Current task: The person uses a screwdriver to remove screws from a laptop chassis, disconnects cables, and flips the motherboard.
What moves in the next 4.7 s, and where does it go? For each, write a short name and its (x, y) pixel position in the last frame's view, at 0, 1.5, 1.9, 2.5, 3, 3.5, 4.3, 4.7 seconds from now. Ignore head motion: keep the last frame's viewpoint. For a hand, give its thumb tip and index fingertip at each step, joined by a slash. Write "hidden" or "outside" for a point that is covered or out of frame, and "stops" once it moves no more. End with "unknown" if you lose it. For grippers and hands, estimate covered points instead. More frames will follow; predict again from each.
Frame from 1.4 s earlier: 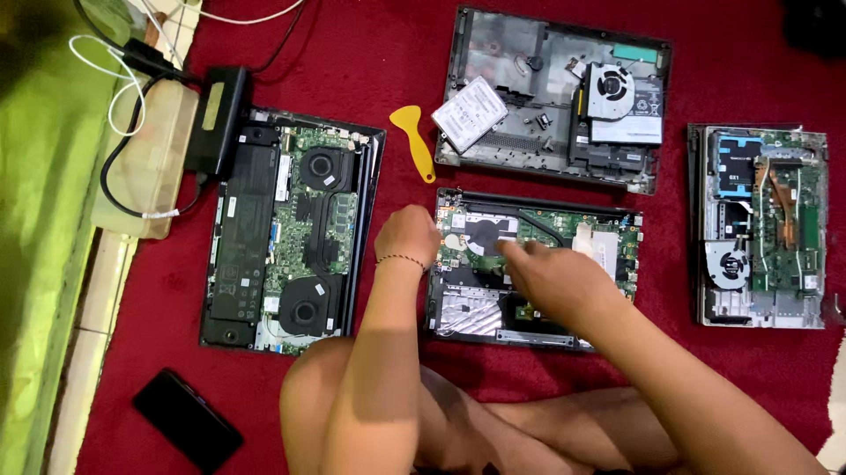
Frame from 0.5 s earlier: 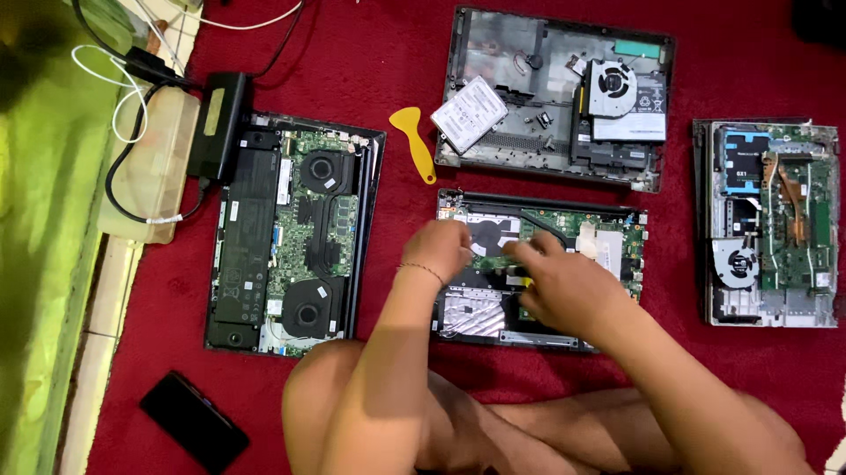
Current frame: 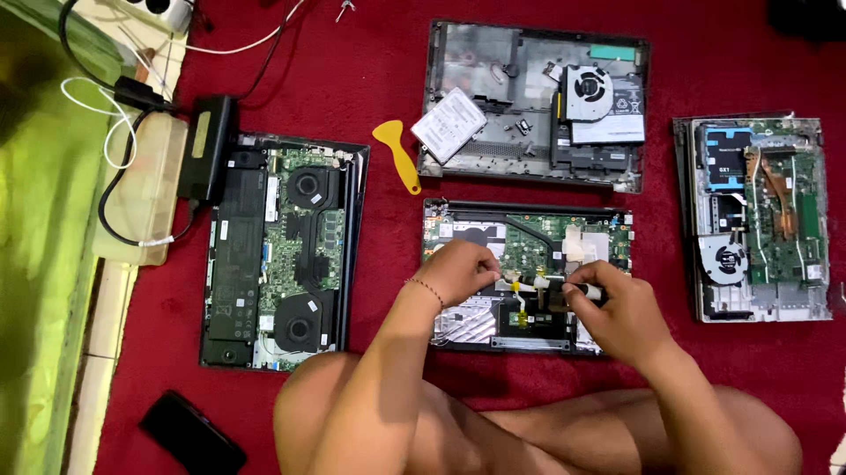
short black and white cable: (542, 285) (521, 391) stops
left hand: (493, 277)/(495, 277) (493, 288)/(475, 243) (507, 287)/(492, 258) (508, 279)/(494, 258) (510, 284)/(499, 255) (534, 285)/(534, 248) (547, 288)/(552, 248) (541, 292)/(552, 247)
right hand: (571, 295)/(571, 286) (620, 277)/(624, 255) (614, 270)/(625, 257) (619, 270)/(627, 262) (595, 235)/(589, 225) (588, 231)/(599, 229) (590, 230)/(596, 232) (596, 230)/(600, 233)

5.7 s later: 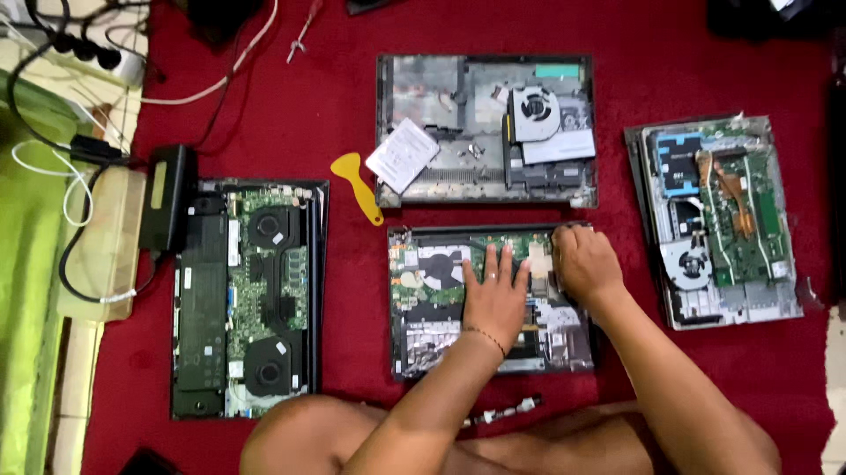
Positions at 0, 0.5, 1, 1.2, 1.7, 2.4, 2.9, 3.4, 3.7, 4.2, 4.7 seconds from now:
left hand: (514, 302)/(527, 264) (500, 306)/(521, 266) (433, 284)/(419, 262) (437, 296)/(431, 283) (461, 300)/(449, 284) (468, 309)/(459, 287) (470, 303)/(454, 286) (548, 258)/(549, 248) (554, 242)/(552, 238) (557, 242)/(548, 239) (555, 239)/(545, 240)
right hand: (561, 244)/(564, 239) (582, 249)/(584, 233) (566, 284)/(593, 256) (568, 274)/(590, 257) (584, 262)/(591, 255) (579, 272)/(588, 258) (579, 273)/(592, 260) (584, 246)/(583, 243) (579, 241)/(580, 239) stops

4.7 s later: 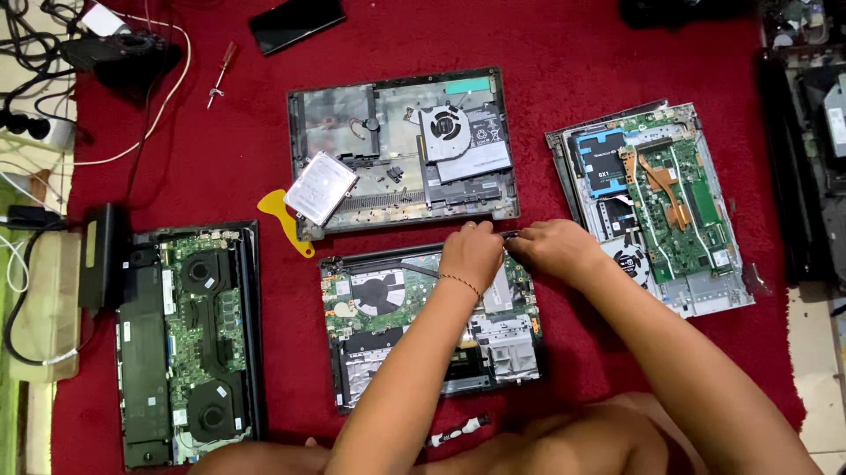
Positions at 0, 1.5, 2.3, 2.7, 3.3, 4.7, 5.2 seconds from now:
left hand: (501, 249)/(492, 251) (500, 245)/(497, 249) (499, 241)/(499, 248) (492, 238)/(493, 244) (482, 324)/(473, 270) (509, 293)/(504, 310) (511, 297)/(505, 314)
right hand: (518, 250)/(519, 251) (532, 243)/(531, 249) (530, 246)/(519, 243) (531, 239)/(518, 234) (516, 312)/(534, 288) (518, 247)/(520, 251) (515, 249)/(514, 256)

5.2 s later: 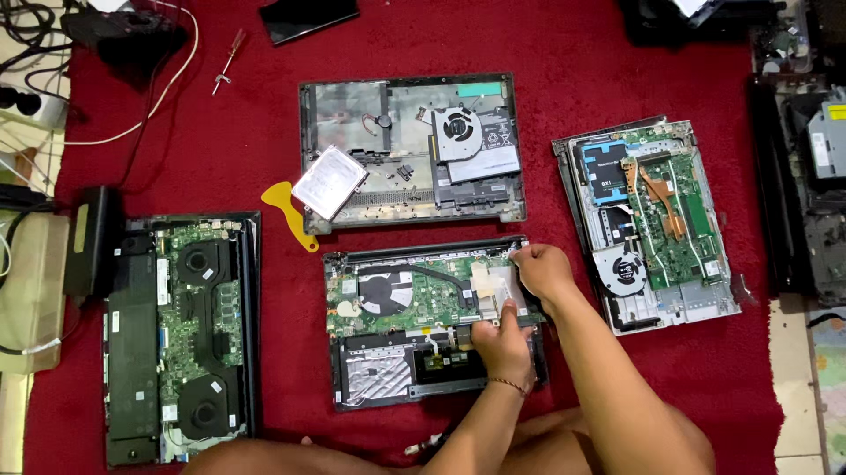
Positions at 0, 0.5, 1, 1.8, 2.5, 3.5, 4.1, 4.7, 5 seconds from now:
green motherboard with black heat pipe: (432, 290) (431, 292) (427, 280) (428, 277) (429, 279) (423, 282) (423, 283) (438, 301) (419, 305)
left hand: (508, 301)/(500, 318) (506, 304)/(501, 319) (496, 301)/(485, 309) (502, 301)/(476, 298) (497, 310)/(475, 305) (495, 313)/(471, 304) (490, 313)/(471, 307) (496, 330)/(472, 316) (502, 333)/(483, 336)
right hand: (514, 254)/(513, 261) (514, 254)/(514, 261) (533, 259)/(528, 251) (529, 259)/(531, 260) (521, 262)/(525, 262) (522, 268)/(514, 264) (522, 270)/(515, 263) (520, 258)/(516, 248) (526, 263)/(514, 246)

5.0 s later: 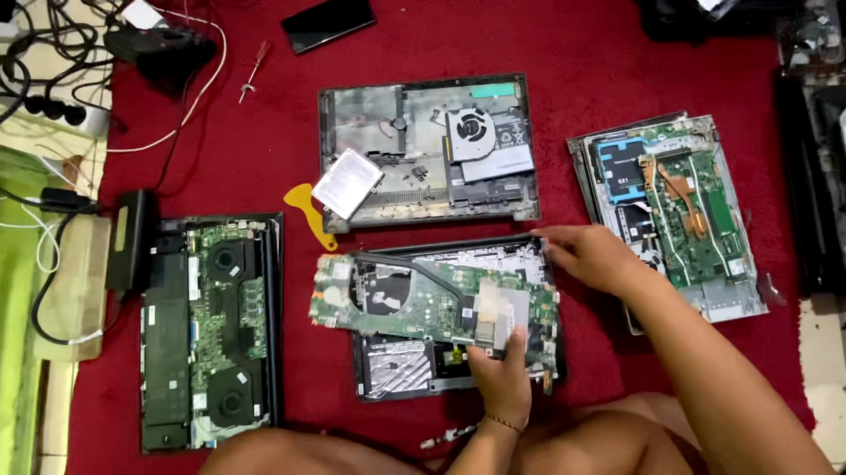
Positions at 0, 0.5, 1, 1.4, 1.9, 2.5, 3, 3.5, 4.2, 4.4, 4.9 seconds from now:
green motherboard with black heat pipe: (435, 302) (432, 271) (454, 273) (455, 282) (453, 293) (466, 298) (447, 285) (454, 291) (439, 114) stops
open laptop chassis with silver interior: (456, 319) (456, 319) (456, 319) (456, 319) (456, 319) (456, 319) (456, 319) (456, 319) (460, 315) (462, 311) (464, 260)
left hand: (518, 330)/(499, 334) (508, 331)/(481, 303) (268, 323)/(271, 290) (290, 315)/(292, 289) (292, 319)/(281, 283) (322, 319)/(316, 318) (339, 319)/(320, 279) (358, 312)/(352, 288) (357, 311)/(347, 300) (361, 312)/(352, 302) (329, 258)/(322, 239)
right hand: (542, 262)/(530, 245) (551, 297)/(537, 284) (605, 294)/(582, 280) (612, 318)/(608, 288) (605, 331)/(603, 283) (596, 313)/(601, 309) (577, 306)/(555, 290) (549, 307)/(556, 279) (550, 295)/(560, 286) (553, 297)/(558, 284) (592, 243)/(591, 224)

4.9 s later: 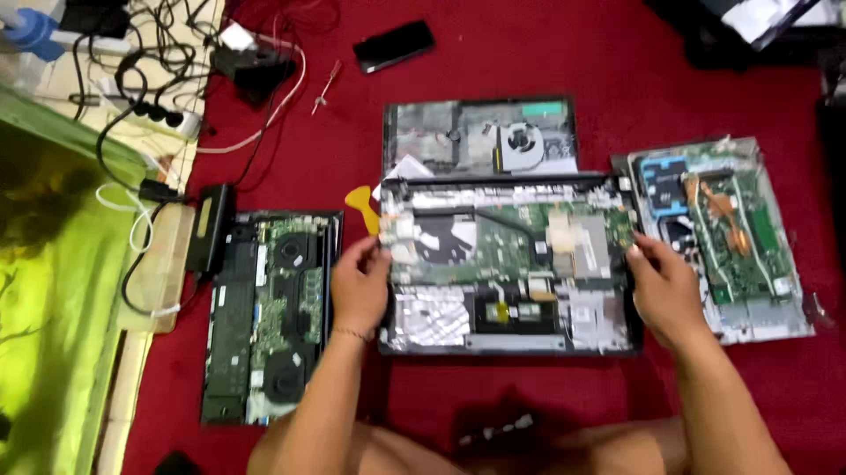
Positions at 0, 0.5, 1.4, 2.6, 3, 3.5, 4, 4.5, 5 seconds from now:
open laptop chassis with silver interior: (508, 267) (485, 158) (502, 155) stops
open laptop with two black fans and battery: (272, 317) (272, 317) (272, 317) (289, 327) (278, 330) (313, 291) (502, 312) (499, 306) (499, 317)
left hand: (387, 256)/(380, 240) (388, 152)/(381, 142) (330, 264)/(323, 247) (272, 427)/(259, 423) (220, 424)/(215, 415) (176, 375)/(185, 335) (374, 309)/(384, 293) (415, 306)/(397, 290) (492, 392)/(483, 371)
right hand: (633, 254)/(632, 237) (586, 144)/(588, 137) (543, 138)/(547, 117) (280, 246)/(306, 226) (281, 245)/(325, 232) (426, 216)/(443, 231) (626, 292)/(624, 302) (593, 299)/(599, 302) (496, 268)/(499, 242)

